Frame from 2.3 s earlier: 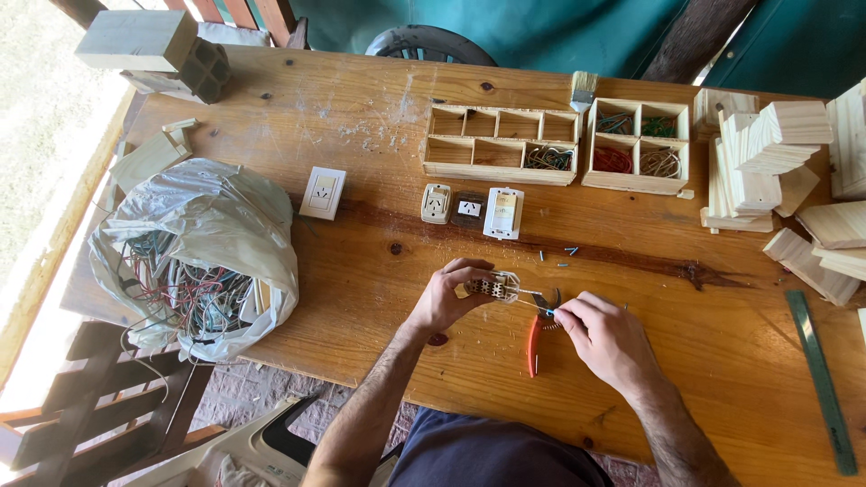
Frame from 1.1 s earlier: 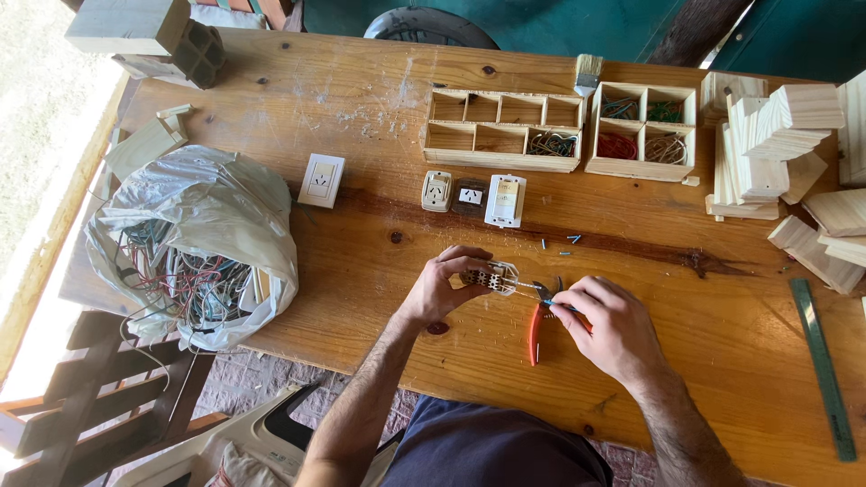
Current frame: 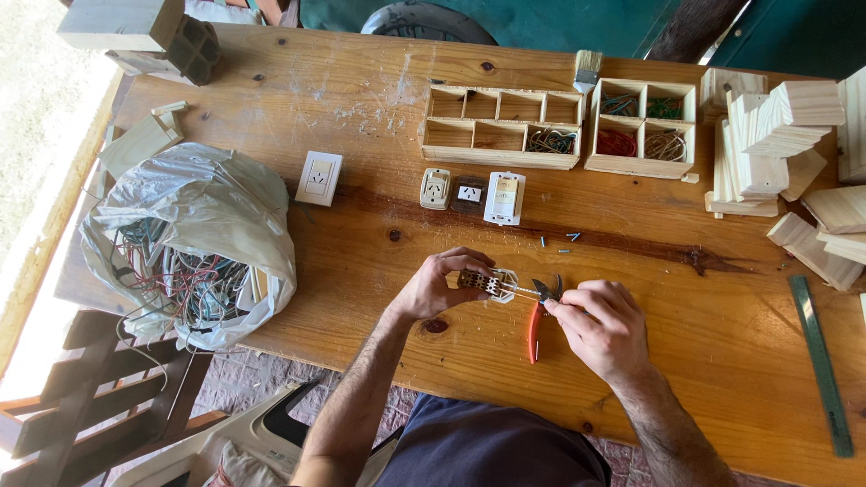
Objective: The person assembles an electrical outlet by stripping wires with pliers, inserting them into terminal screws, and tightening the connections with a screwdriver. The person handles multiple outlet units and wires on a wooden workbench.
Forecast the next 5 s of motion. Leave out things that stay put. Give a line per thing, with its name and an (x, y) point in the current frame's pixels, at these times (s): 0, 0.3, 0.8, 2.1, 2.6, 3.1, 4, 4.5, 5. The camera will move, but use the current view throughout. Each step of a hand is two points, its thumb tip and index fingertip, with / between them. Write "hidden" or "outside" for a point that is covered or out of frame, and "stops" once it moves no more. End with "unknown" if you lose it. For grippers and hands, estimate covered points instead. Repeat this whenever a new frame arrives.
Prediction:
triple outlet module: (489, 283) (479, 271) (475, 277) (480, 283) (472, 296) (475, 309) (477, 315) (478, 317) (480, 309)
short blue wire with stripped end: (536, 298) (554, 294) (582, 279) (589, 284) stops
red-handled screwdriver: hidden hidden hidden (534, 324) (538, 332) (540, 334) (530, 341) (544, 335) (633, 295)
left hand: (490, 299)/(492, 276) (486, 287)/(488, 266) (483, 292)/(481, 269) (480, 292)/(495, 257) (487, 310)/(496, 280) (489, 323)/(498, 295) (489, 326)/(502, 301) (487, 332)/(502, 302) (499, 320)/(503, 297)
right hand: (555, 297)/(554, 310) (572, 295)/(572, 304) (593, 289)/(601, 285) (557, 334)/(563, 319) (554, 342)/(560, 325) (561, 341)/(567, 325) (560, 337)/(567, 324) (552, 342)/(566, 330) (623, 303)/(642, 289)

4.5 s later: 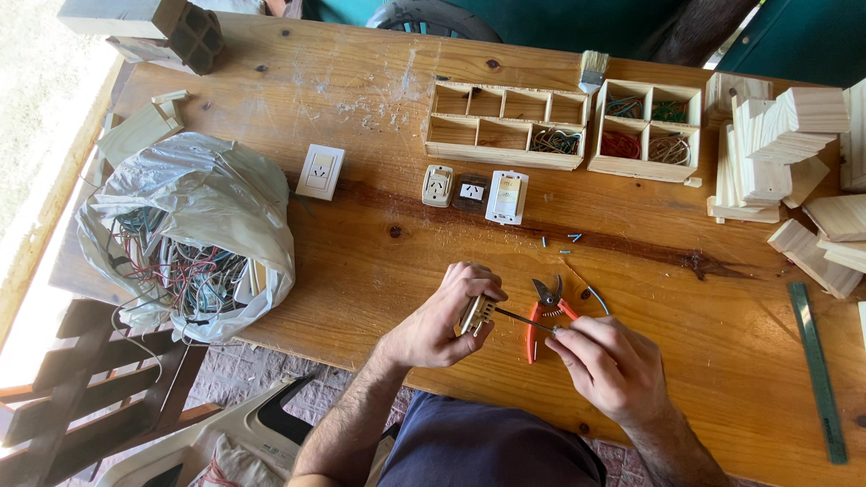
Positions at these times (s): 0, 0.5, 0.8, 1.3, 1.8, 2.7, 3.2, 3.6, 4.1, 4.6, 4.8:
triple outlet module: (476, 314) (478, 306) (485, 283) (490, 267) (486, 276) (472, 273) (470, 272) (472, 272) stops
short blue wire with stripped end: (589, 285) (589, 285) (589, 285) (589, 285) (587, 283) (579, 327) (521, 352) (527, 339) (503, 327) stops
red-handled screwdriver: (549, 329) (647, 288) (650, 306) (634, 315) stops
left hand: (486, 329)/(500, 299) (497, 318)/(502, 294) (502, 311)/(488, 271) (485, 286)/(466, 257) (443, 295)/(462, 271) (466, 287)/(471, 238) (454, 270)/(480, 246) (457, 270)/(483, 249) (462, 270)/(483, 252) (468, 276)/(482, 252) (469, 276)/(481, 251)
right hand: (550, 341)/(564, 329) (621, 304)/(640, 291) (642, 314)/(659, 305) (608, 296)/(618, 284) (588, 288)/(593, 285) (575, 327)/(583, 314) (558, 352)/(564, 349) (558, 333)/(564, 325) (534, 322)/(540, 313) stops

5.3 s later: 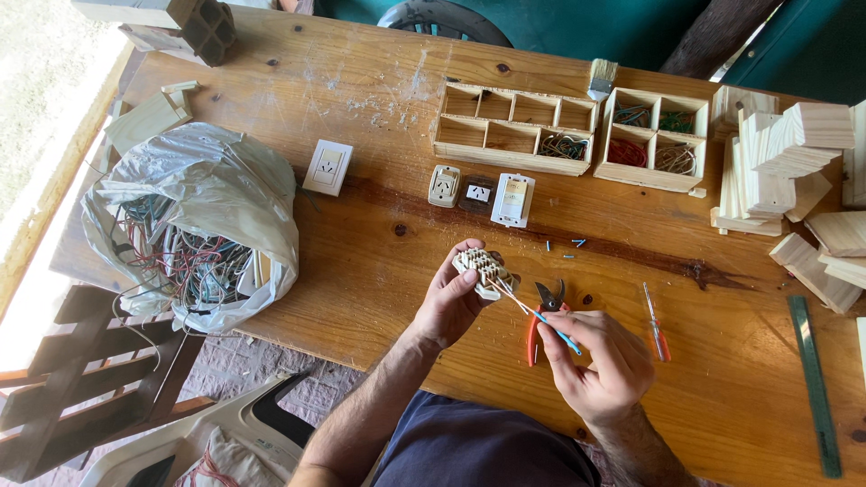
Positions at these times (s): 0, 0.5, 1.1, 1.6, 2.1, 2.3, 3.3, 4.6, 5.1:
triple outlet module: (483, 271) (480, 270) (478, 267) (477, 268) (476, 268) (476, 269) (480, 278) (492, 296) (492, 295)
short blue wire with stripped end: (543, 318) (548, 324) (561, 311) (564, 306) (558, 317) (559, 318) (557, 307) stops
left hand: (475, 275)/(481, 247) (475, 281)/(466, 241) (479, 289)/(457, 240) (483, 290)/(454, 238) (481, 291)/(457, 242) (479, 290)/(456, 242) (485, 300)/(467, 257) (502, 321)/(500, 292) (503, 320)/(501, 290)
right hand: (544, 323)/(552, 318) (550, 326)/(560, 330) (578, 300)/(581, 332) (579, 294)/(575, 322) (565, 320)/(569, 319) (563, 323)/(568, 319) (566, 306)/(569, 307) (553, 324)/(573, 303) (578, 316)/(574, 321)

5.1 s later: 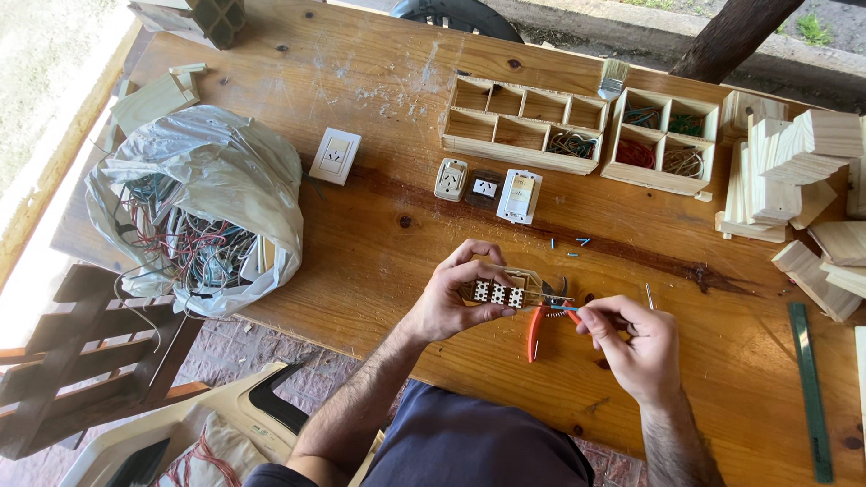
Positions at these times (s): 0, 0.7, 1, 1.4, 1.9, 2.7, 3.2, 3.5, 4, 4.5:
short blue wire with stripped end: (563, 308) (553, 314) (562, 317) (555, 314) stops
right hand: (584, 314)/(579, 319) (568, 314)/(572, 322) (562, 320)/(576, 313) (573, 323)/(574, 322) (567, 320)/(570, 317) (560, 316)/(576, 318) (563, 325)/(569, 325) (561, 322)/(571, 319) (567, 324)/(567, 327) (578, 321)/(570, 337)

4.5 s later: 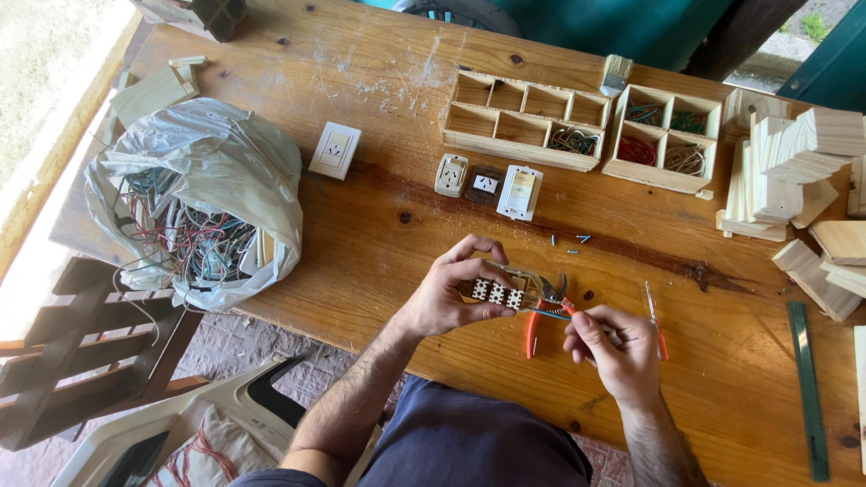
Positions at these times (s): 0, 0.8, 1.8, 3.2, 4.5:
right hand: (577, 318)/(568, 333) (569, 325)/(563, 316) (564, 318)/(549, 330) (548, 329)/(530, 338) (524, 340)/(545, 326)

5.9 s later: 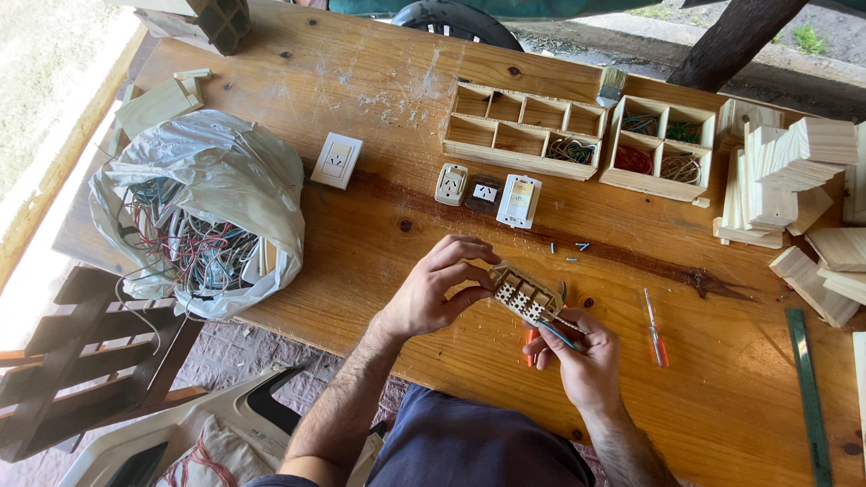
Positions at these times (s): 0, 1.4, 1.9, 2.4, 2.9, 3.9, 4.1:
triple outlet module: (525, 295) (517, 266) (515, 267) (488, 261) (469, 267) (466, 258) (477, 256)
short blue wire with stripped end: (558, 334) (540, 311) (534, 311) (517, 290) (495, 290) (473, 303) (479, 304)
left hand: (495, 294)/(493, 284) (481, 256)/(512, 217) (497, 267)/(522, 245) (473, 280)/(491, 231) (461, 300)/(475, 245) (450, 253)/(484, 232) (465, 237)/(495, 229)
right hand: (542, 329)/(543, 325) (526, 297)/(529, 300) (522, 302)/(522, 299) (526, 305)/(547, 265) (467, 280)/(475, 258) (494, 267)/(509, 244) (509, 278)/(509, 268)

